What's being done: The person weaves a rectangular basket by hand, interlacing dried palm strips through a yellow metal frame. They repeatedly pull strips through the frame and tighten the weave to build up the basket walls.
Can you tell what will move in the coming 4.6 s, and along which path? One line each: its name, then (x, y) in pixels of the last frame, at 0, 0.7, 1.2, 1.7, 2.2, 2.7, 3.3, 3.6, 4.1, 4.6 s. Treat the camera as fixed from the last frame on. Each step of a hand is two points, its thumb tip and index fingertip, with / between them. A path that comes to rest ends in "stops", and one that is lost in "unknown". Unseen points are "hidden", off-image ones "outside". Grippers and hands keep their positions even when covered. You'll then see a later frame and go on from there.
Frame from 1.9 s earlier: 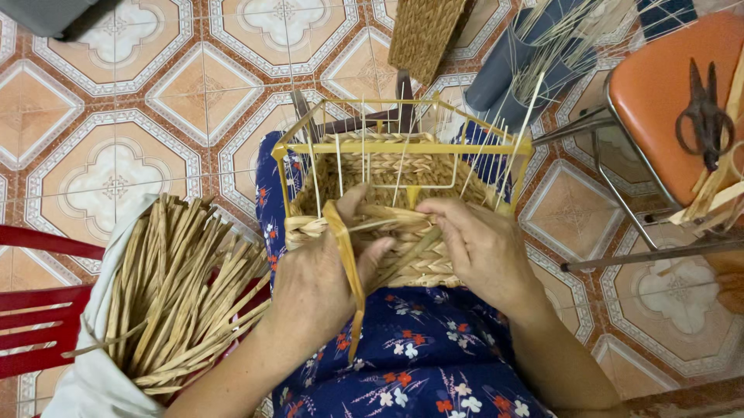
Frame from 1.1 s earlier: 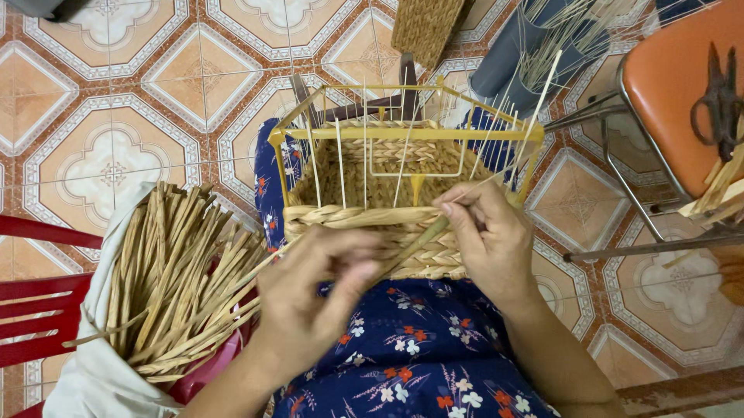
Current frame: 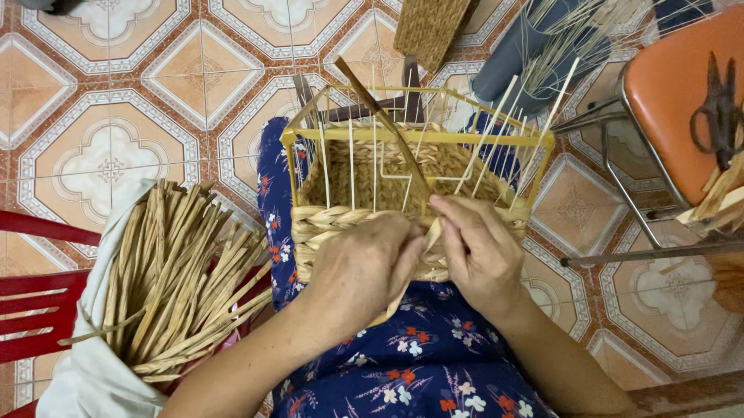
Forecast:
woven basket with yellow metal frame: (413, 192) (407, 189) (407, 187) (402, 177) (405, 178) (421, 183) stops
long pale dried palm strip: (401, 296) (396, 303) (403, 277) (403, 277) (403, 277) (403, 277) (390, 215) (341, 230) (321, 113) (383, 313)
greenish-brown dried palm strip: (384, 122) (420, 177) (443, 211) (438, 193) (435, 199) (335, 218) (335, 218) (335, 218) hidden hidden
left hand: (420, 245)/(407, 241) (411, 203)/(405, 204) (426, 210)/(392, 226) (387, 199)/(395, 205) (395, 190)/(399, 191) (210, 208)/(182, 191) (327, 255)/(353, 216) (377, 369)/(375, 301) (384, 227)/(375, 206) (415, 244)/(422, 226)
right hand: (443, 216)/(439, 196) (439, 226)/(428, 205) (484, 223)/(481, 211) (498, 199)/(517, 166) (501, 198)/(518, 168) (524, 198)/(549, 167) (425, 234)/(422, 201) (426, 206)/(425, 193) (438, 203)/(434, 192) (437, 203)/(429, 195)

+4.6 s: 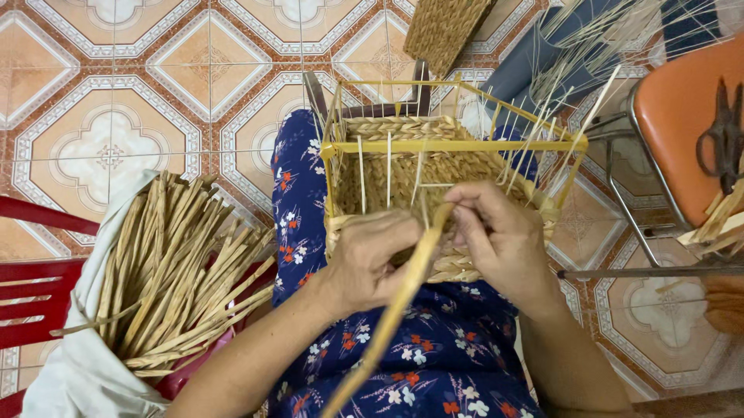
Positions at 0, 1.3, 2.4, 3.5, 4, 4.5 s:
woven basket with yellow metal frame: (442, 186) (439, 187) (414, 191) (418, 192) (443, 187) (448, 185)
long pale dried palm strip: (395, 313) (276, 226) (316, 267) (303, 271) (277, 280) (265, 277)
greenish-brown dried palm strip: hidden (395, 182) (306, 220) stops
long golden dried palm strip: hidden hidden hidden (234, 269) (202, 278) (206, 263)
left hand: (433, 246)/(442, 228) (422, 225)/(402, 217) (201, 202)/(197, 190) (438, 293)/(437, 269) (414, 244)/(414, 224) (412, 225)/(408, 215)
right hand: (455, 206)/(448, 197) (434, 206)/(434, 195) (482, 201)/(481, 177) (498, 258)/(516, 249) (456, 218)/(456, 179) (444, 231)/(446, 224)

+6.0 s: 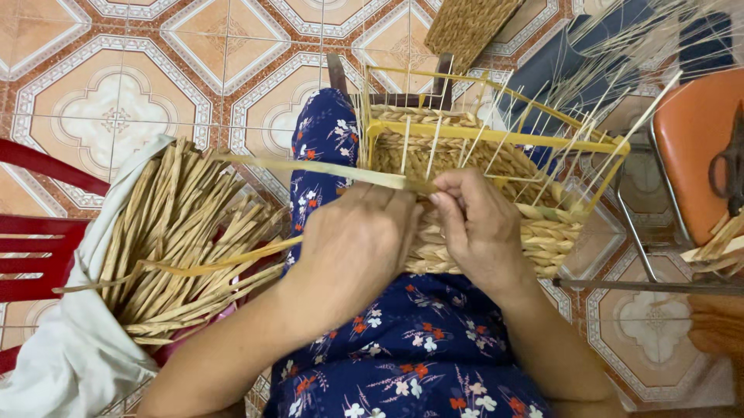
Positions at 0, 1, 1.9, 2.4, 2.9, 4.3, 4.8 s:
woven basket with yellow metal frame: (479, 180) (479, 178) (475, 179) (473, 179) (476, 179) (444, 190) (463, 187)
long pale dried palm strip: (325, 170) (278, 186) (304, 178) hidden hidden (432, 63) (339, 168)
long golden dried palm strip: (227, 261) (401, 232) (277, 173) (201, 220) (185, 264) (325, 254) (327, 260)
left hand: (424, 212)/(406, 204) (405, 243)/(389, 198) (397, 183)/(400, 177) (402, 241)/(387, 196) (369, 259)/(371, 196) (365, 164)/(379, 151) (305, 203)/(303, 171)
right hand: (435, 195)/(443, 186) (431, 193)/(432, 183) (422, 195)/(425, 180) (400, 194)/(397, 182) (417, 183)/(419, 172) (356, 206)/(358, 181) (382, 195)/(384, 179)

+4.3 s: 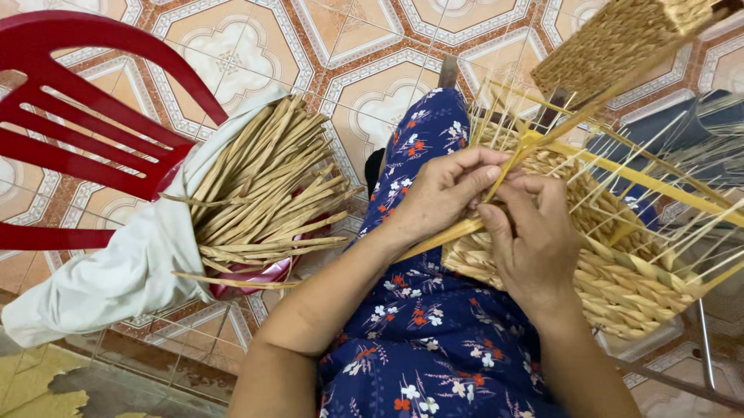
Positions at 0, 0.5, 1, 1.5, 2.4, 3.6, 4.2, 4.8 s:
woven basket with yellow metal frame: (581, 221) (608, 225) (624, 228) (626, 230) (684, 212) (525, 174) (497, 175) (516, 175)
long pale dried palm strip: (604, 93) (466, 165) (412, 155) (397, 163) (536, 164) (552, 279) (551, 284) (548, 285)
long golden dried palm strip: (436, 242) (436, 247) (439, 256) (497, 219) (506, 187) (492, 286) (499, 276) (485, 125)
left hand: (498, 169)/(515, 161) (427, 187)/(438, 157) (312, 106)/(281, 71) (474, 228)/(495, 200) (426, 99)/(431, 92) (438, 146)/(439, 121) (585, 229)/(606, 213) (591, 229)/(619, 180)
right hand: (484, 206)/(497, 184) (511, 205)/(524, 190) (516, 206)/(526, 194) (514, 211)/(522, 198) (693, 200)/(716, 205) (631, 241)/(647, 225) (637, 232)/(641, 229) (622, 230)/(619, 217)

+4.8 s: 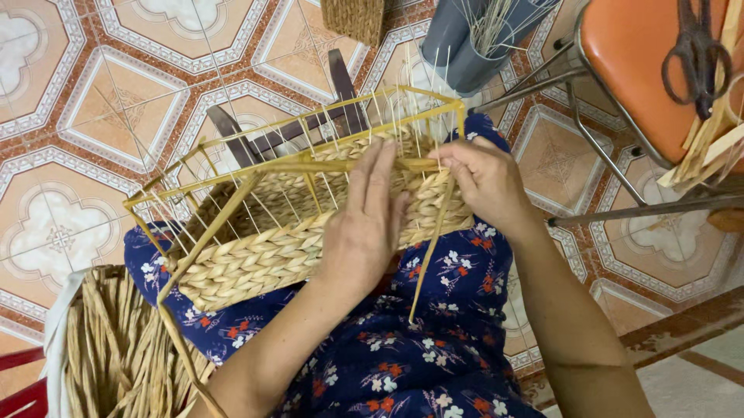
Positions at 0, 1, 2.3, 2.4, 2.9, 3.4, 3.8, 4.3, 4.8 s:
woven basket with yellow metal frame: (314, 197) (311, 197) (354, 178) (356, 174) (334, 183) (320, 199) stops
long pale dried palm strip: (430, 250) hidden (389, 179) (389, 179) (389, 179) hidden hidden hidden hidden
long golden dried palm strip: (244, 186) (355, 213) (353, 263) (355, 260) (341, 263) (247, 326) (242, 330) (251, 327) (237, 245)
long tan dried palm strip: hidden hidden hidden (102, 278) (28, 201) (195, 404) (187, 404) (191, 398) (200, 288)
left hand: (403, 199)/(383, 149) (372, 139)/(401, 151) (106, 279)/(98, 278) (106, 284)/(85, 288) (44, 223)/(58, 221) (437, 163)/(431, 156) (436, 172)/(430, 160) (431, 213)/(426, 164) (399, 179)/(390, 167)
right hand: (450, 158)/(439, 150) (430, 159)/(428, 151) (491, 149)/(491, 142) (492, 154)/(490, 151) (487, 156)/(482, 148) (457, 158)/(459, 153) (462, 178)/(465, 175) (445, 149)/(445, 149) (420, 181)/(417, 160)

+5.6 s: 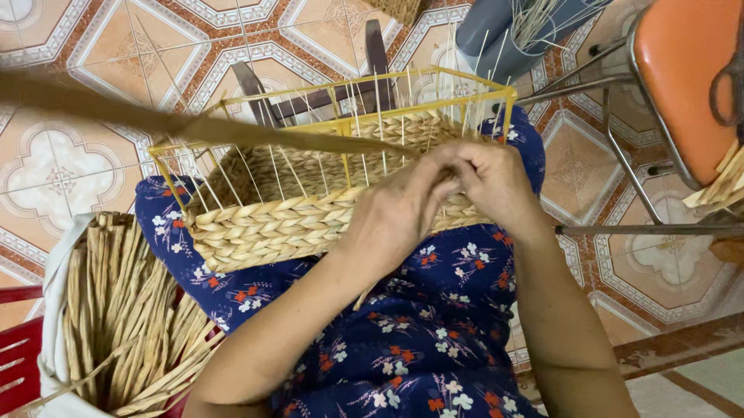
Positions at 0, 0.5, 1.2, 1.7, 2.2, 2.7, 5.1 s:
woven basket with yellow metal frame: (339, 172) (341, 174) (344, 171) (343, 176) (340, 177) (328, 181) (306, 178)
long golden dried palm strip: (366, 293) (393, 241) (427, 175) (441, 126) (415, 209) (386, 213) (335, 229)
long tan dried palm strip: (232, 130) (235, 290) (339, 178) (397, 114) (341, 309) (331, 308) (297, 224)
left hand: (452, 187)/(440, 155) (440, 223)/(425, 175) (395, 182)/(399, 171) (427, 171)/(424, 169) (415, 191)/(408, 164) (386, 206)/(372, 204) (249, 205)/(233, 202)
right hand: (452, 159)/(439, 147) (457, 152)/(456, 140) (436, 184)/(433, 156) (445, 160)/(448, 150) (428, 171)/(421, 165) (413, 163)/(421, 162) outside

